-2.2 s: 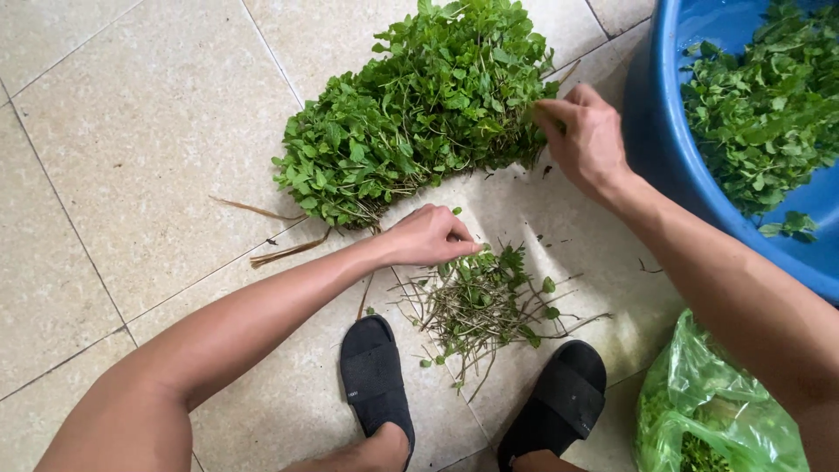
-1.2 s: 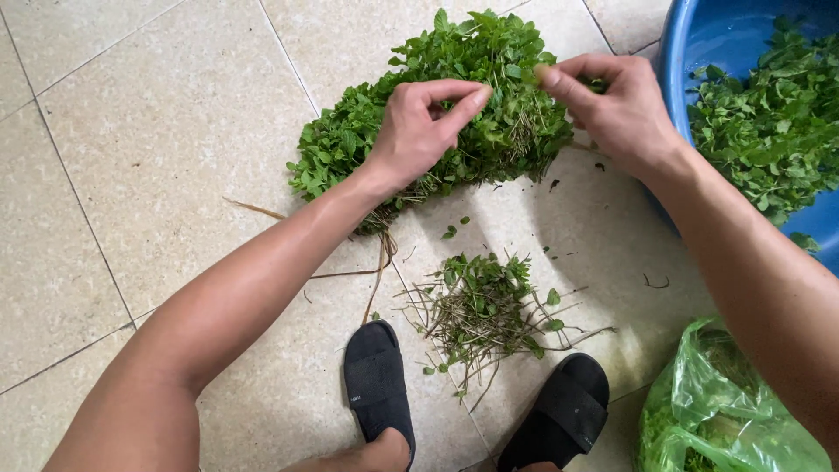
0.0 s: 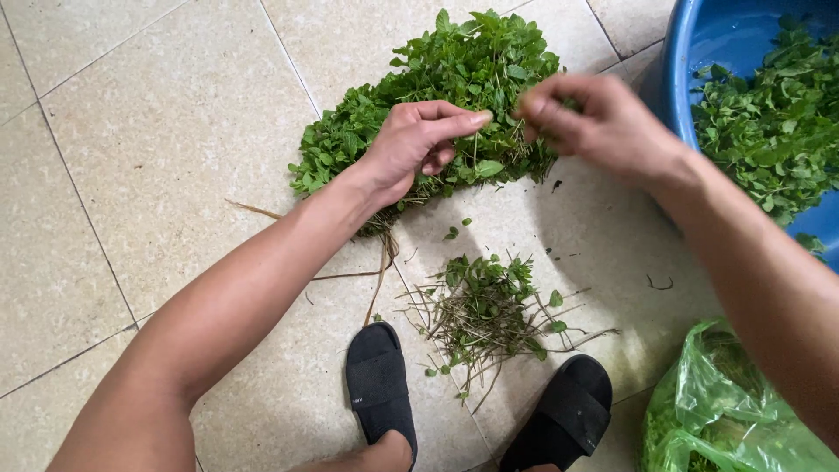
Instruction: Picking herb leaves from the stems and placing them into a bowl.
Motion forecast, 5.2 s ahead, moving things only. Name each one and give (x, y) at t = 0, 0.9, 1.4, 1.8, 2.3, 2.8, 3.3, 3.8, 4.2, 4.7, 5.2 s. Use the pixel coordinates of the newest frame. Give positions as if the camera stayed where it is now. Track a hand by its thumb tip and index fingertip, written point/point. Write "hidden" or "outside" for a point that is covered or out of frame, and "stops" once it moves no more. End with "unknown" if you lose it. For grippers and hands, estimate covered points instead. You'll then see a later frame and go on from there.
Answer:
small leafy herb sprig: (490, 147) (486, 117) (487, 124) (481, 101) hidden hidden hidden hidden hidden hidden hidden
short herb sprig: hidden hidden hidden hidden hidden (508, 130) (491, 96) (480, 115) hidden hidden hidden
long-stemmed herb sprig: hidden hidden hidden hidden hidden hidden hidden hidden hidden (535, 126) (515, 58)
handful of plucked herb leaves: (566, 105) (536, 114) (544, 113) (549, 112) (555, 111) hidden hidden hidden (582, 116) (606, 103) (635, 87)
left hand: (480, 126)/(474, 134) (474, 93)/(473, 104) (472, 91)/(473, 108) (463, 80)/(468, 83) (502, 264)/(484, 261) (490, 233)/(487, 227) (494, 127)/(497, 91) (465, 92)/(472, 103) (513, 216)/(502, 226) (487, 254)/(488, 242) (487, 119)/(491, 114)
right hand: (530, 100)/(531, 122) (509, 102)/(499, 113) (490, 114)/(490, 121) (493, 108)/(488, 136) (559, 72)/(547, 95) (517, 137)/(514, 128) (504, 101)/(497, 120) (493, 127)/(488, 149) (583, 82)/(569, 111) (552, 125)/(558, 134) (600, 70)/(595, 84)

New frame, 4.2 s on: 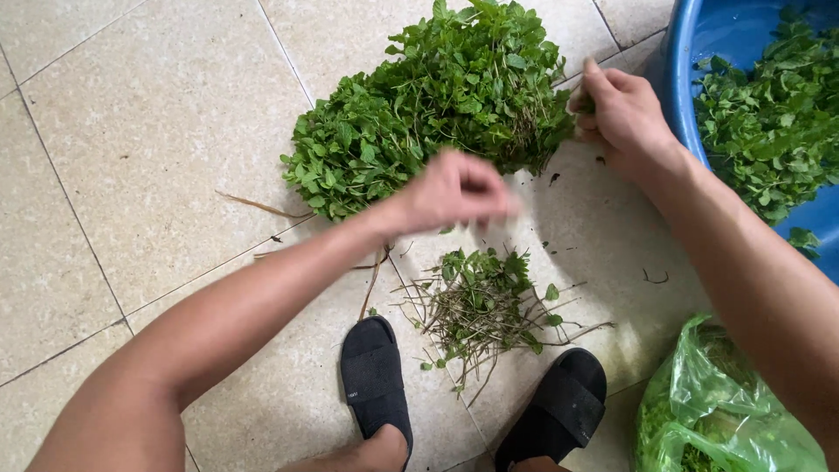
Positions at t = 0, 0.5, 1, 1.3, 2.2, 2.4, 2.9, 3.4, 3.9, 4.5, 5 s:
long-stemmed herb sprig: hidden (535, 115) (517, 43) (513, 69) (478, 127) (484, 108) (491, 95) (487, 87) (476, 90) stops
handful of plucked herb leaves: (585, 105) (609, 91) (640, 74) (637, 54) hidden hidden hidden hidden hidden hidden hidden
left hand: (515, 207)/(502, 217) (486, 245)/(487, 233) (488, 106)/(492, 102) (500, 87)/(503, 71) (477, 101)/(477, 103) (477, 80)/(477, 91) (485, 75)/(486, 87) (483, 59)/(481, 74) (470, 44)/(472, 51) (456, 38)/(463, 44) (468, 62)/(476, 47)
right hand: (587, 69)/(571, 99) (553, 114)/(559, 124) (605, 56)/(599, 71) (581, 47)/(579, 65) (551, 48)/(562, 96) (501, 99)/(485, 113) (498, 101)/(498, 115) (484, 105)/(497, 92) (516, 85)/(499, 87) (492, 97)/(483, 114) (486, 109)/(481, 118)

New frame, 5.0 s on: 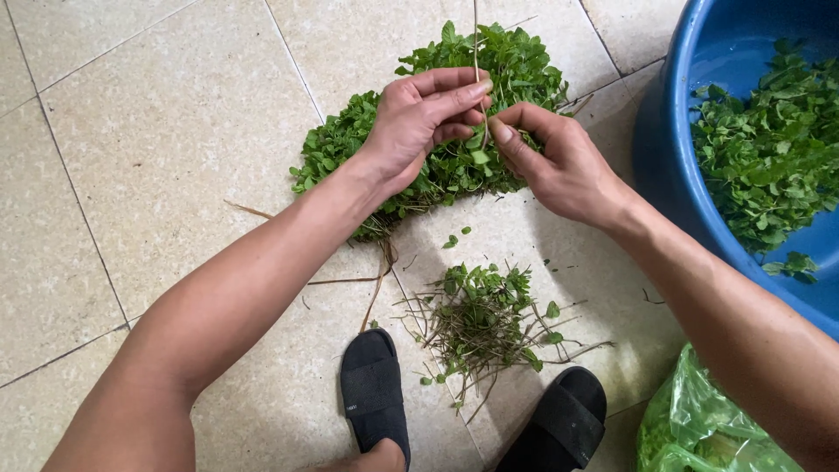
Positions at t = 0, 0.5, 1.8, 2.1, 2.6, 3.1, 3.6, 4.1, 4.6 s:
long-stemmed herb sprig: (482, 113) (475, 93) hidden hidden hidden hidden hidden hidden hidden
thin herb sprig: hidden hidden hidden hidden (554, 127) (541, 100) (480, 96) (508, 82) hidden
left hand: (474, 91)/(482, 77) (474, 85)/(472, 75) (483, 316)/(496, 288) (482, 294)/(487, 267) (458, 267)/(460, 234) (483, 113)/(490, 97) (485, 71)/(481, 75) (506, 84)/(511, 72) (561, 153)/(547, 164)
right hand: (491, 134)/(486, 142) (499, 121)/(479, 118) (736, 95)/(751, 87) (668, 88)/(671, 81) (565, 120)/(567, 126) (575, 105)/(580, 129) (553, 60)/(492, 86) (509, 107)/(490, 119) (544, 84)/(522, 97)

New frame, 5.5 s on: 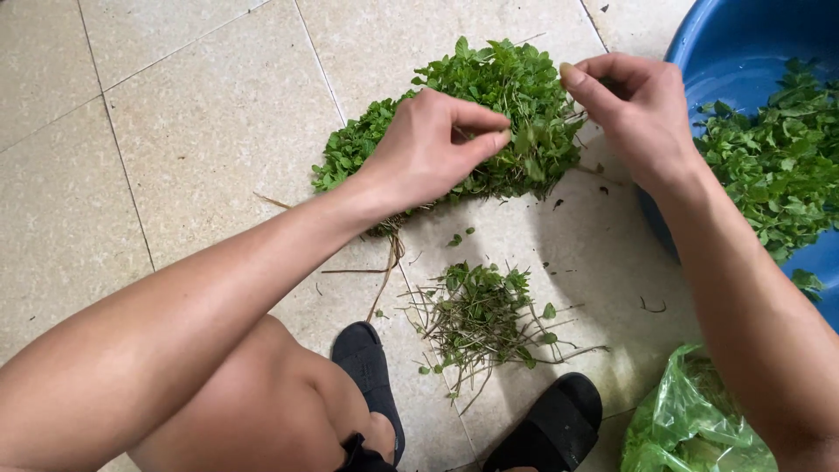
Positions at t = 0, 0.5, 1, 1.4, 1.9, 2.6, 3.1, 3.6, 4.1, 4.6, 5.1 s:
broad-leaved herb sprig: (532, 128) (480, 117) (479, 117) (486, 114) (491, 121) (505, 108) hidden hidden hidden hidden hidden
brown-stemmed herb sprig: hidden hidden hidden hidden hidden hidden (556, 139) (544, 129) (571, 82) (520, 113) (506, 107)
left hand: (500, 141)/(503, 126) (487, 87)/(482, 101) (484, 79)/(482, 75) (476, 78)/(471, 74) (484, 83)/(481, 83) (505, 75)/(501, 73) (503, 263)/(499, 212) (492, 158)/(495, 137) (493, 142)/(488, 139) (485, 144)/(480, 145) (489, 92)/(501, 106)
right hand: (568, 72)/(569, 81) (500, 109)/(487, 124) (497, 109)/(488, 127) (521, 89)/(498, 72) (492, 110)/(482, 120) (514, 102)/(503, 124) (569, 130)/(562, 134) (570, 111)/(568, 135) (579, 66)/(556, 104) (526, 122)/(537, 130) (517, 116)/(504, 136)

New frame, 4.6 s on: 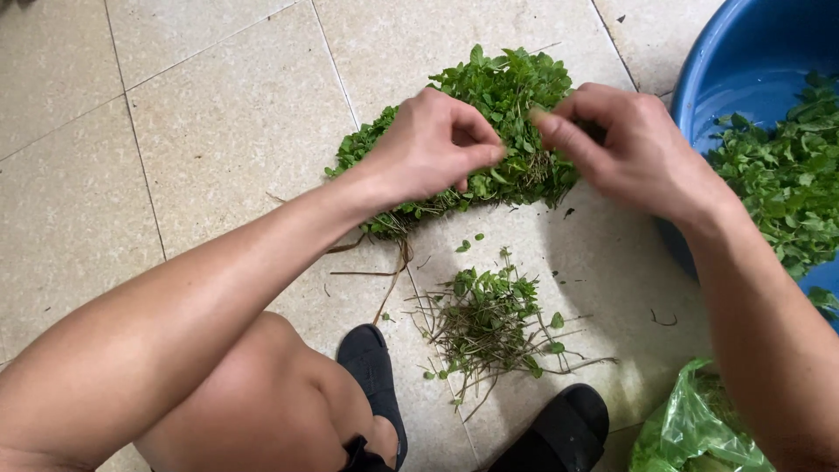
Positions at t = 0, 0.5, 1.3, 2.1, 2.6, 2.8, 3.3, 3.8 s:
herb sprig with long brown stem: hidden hidden hidden hidden hidden hidden (554, 138) (540, 100)
left hand: (496, 151)/(491, 151) (502, 99)/(513, 113) (470, 283)/(447, 269) (478, 167)/(476, 172) (481, 170)/(475, 174) (486, 171)/(480, 180) (495, 247)/(483, 207) (502, 226)/(496, 191)
right hand: (537, 129)/(549, 137) (529, 123)/(516, 142) (504, 250)/(522, 249) (522, 122)/(516, 109) (499, 170)/(500, 160) (528, 129)/(529, 136) (563, 135)/(561, 137) (565, 123)/(570, 129)

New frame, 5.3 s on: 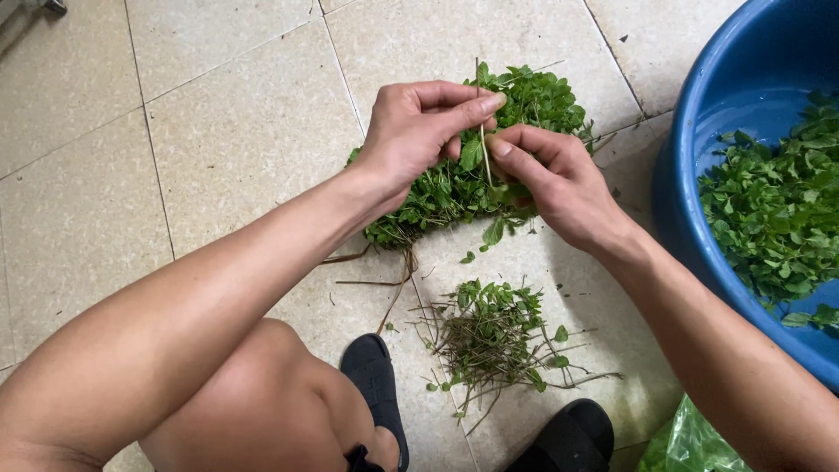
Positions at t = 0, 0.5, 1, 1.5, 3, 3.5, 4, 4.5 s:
herb sprig with long brown stem: (486, 155) (479, 147) (487, 144) (468, 136) (477, 125) (489, 127) (497, 121) (548, 130)
left hand: (491, 105)/(492, 105) (491, 105)/(478, 110) (490, 94)/(481, 98) (481, 86)/(465, 92) (482, 118)/(481, 115) (484, 112)/(488, 105) (489, 98)/(492, 93) (539, 124)/(528, 129)
right hand: (496, 146)/(482, 162) (491, 144)/(471, 142) (493, 140)/(484, 148) (519, 129)/(511, 153) (551, 98)/(533, 86) (500, 147)/(498, 144) (522, 132)/(505, 139) (568, 112)/(555, 124)

